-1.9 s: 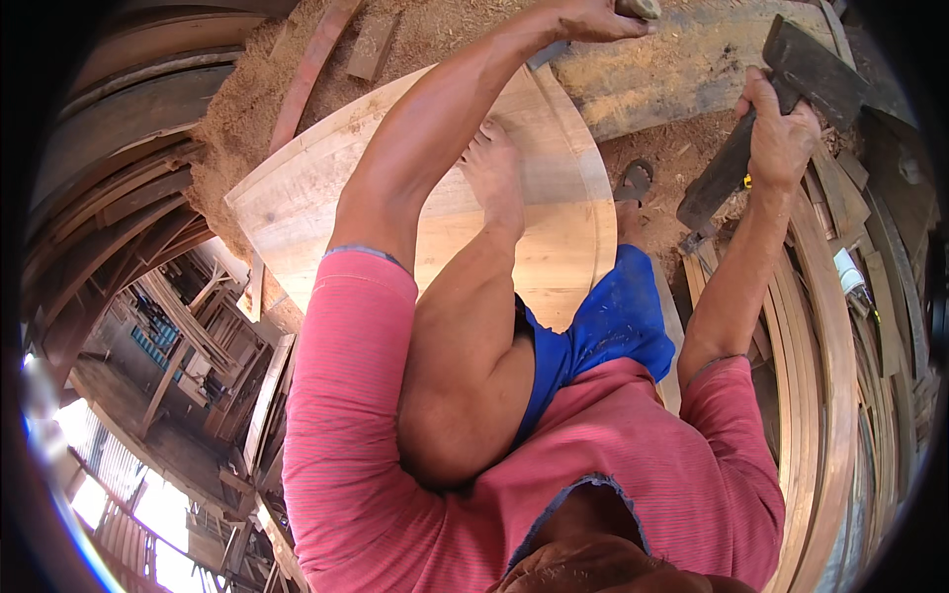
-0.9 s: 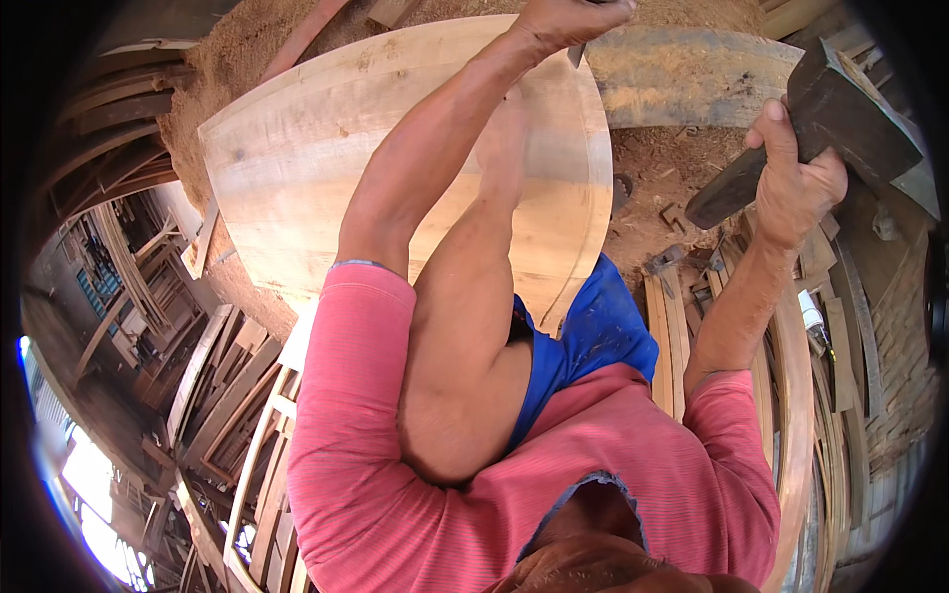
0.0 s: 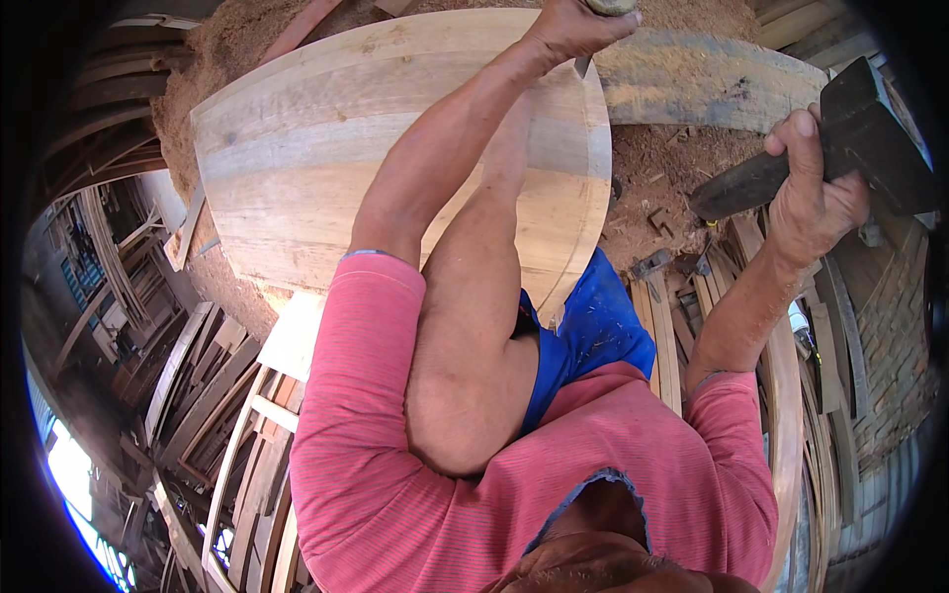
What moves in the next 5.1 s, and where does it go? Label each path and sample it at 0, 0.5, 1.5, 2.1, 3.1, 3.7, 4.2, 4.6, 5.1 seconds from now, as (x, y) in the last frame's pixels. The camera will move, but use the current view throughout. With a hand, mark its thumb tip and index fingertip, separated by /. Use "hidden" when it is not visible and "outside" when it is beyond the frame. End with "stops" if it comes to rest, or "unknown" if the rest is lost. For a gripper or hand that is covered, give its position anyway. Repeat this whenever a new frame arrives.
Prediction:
wood-handled chisel: (599, 21) (590, 28) (601, 1) outside (563, 19) (555, 6) outside stops
dark wooden mallet: (836, 151) (829, 143) (800, 87) (825, 81) hidden hidden hidden hidden hidden
left hand: (636, 18)/outside (621, 55)/(615, 29) outside outside (600, 37)/(582, 19) (594, 14)/(575, 8) (611, 12)/(594, 4) stops
right hand: (800, 111)/(796, 119) (748, 74)/(748, 72) (732, 60)/(741, 62) (758, 48)/(769, 49) unknown

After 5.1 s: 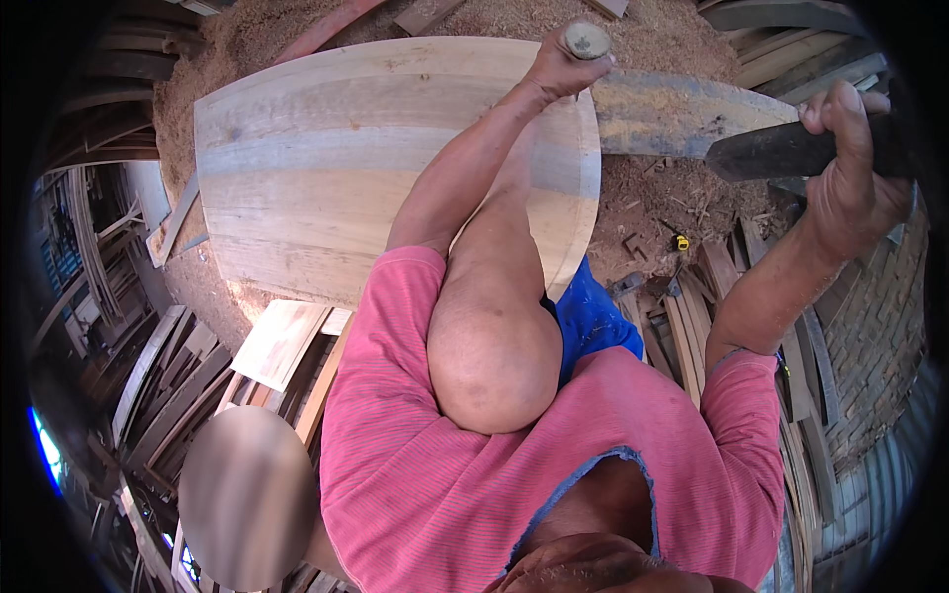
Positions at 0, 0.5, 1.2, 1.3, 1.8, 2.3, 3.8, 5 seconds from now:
wood-handled chisel: (584, 46) (583, 48) (581, 59) (582, 76) (595, 29) (659, 56) (636, 50) (661, 63)
dark wooden mallet: (875, 145) (854, 109) (717, 33) (632, 49) (687, 112) (749, 173) (767, 181) (710, 100)
left hand: (617, 59)/(604, 56) (614, 67)/(602, 53) (610, 78)/(601, 62) (613, 89)/(615, 55) (633, 36)/(613, 27) (689, 72)/(690, 58) (676, 63)/(669, 43) (675, 92)/(680, 82)
right hand: (836, 94)/(846, 91) (806, 53)/(809, 51) (649, 66)/(661, 49) (643, 88)/(655, 69) (655, 125)/(660, 128) (727, 159)/(722, 161) (749, 164)/(749, 163) (696, 98)/(700, 117)

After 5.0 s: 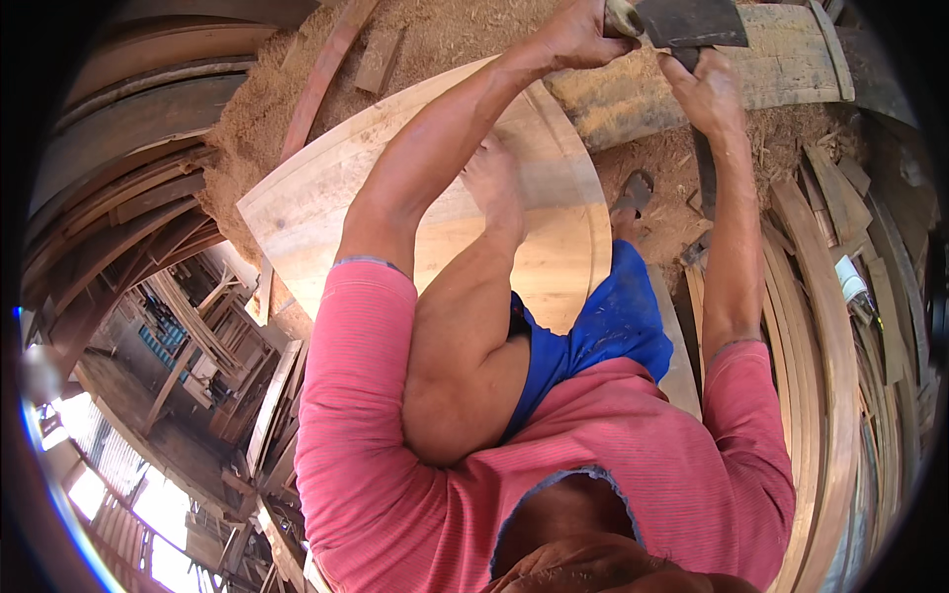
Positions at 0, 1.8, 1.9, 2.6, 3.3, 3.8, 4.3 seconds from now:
wood-handled chisel: (608, 24) (489, 30) (486, 31) (489, 31) (504, 52) (479, 37) (500, 66)
dark wooden mallet: (688, 44) (755, 167) (753, 188) (802, 352) (591, 71) (635, 61) (520, 55)
left hand: (641, 52)/(641, 36) (524, 34)/(502, 25) (524, 35)/(502, 25) (528, 42)/(504, 27) (541, 67)/(522, 45) (517, 42)/(497, 37) (544, 68)/(526, 49)
right hand: (668, 51)/(687, 71) (644, 169)/(651, 173) (665, 160)/(674, 159) (703, 250)/(716, 223) (490, 85)/(506, 55) (518, 90)/(544, 71) (554, 82)/(567, 54)

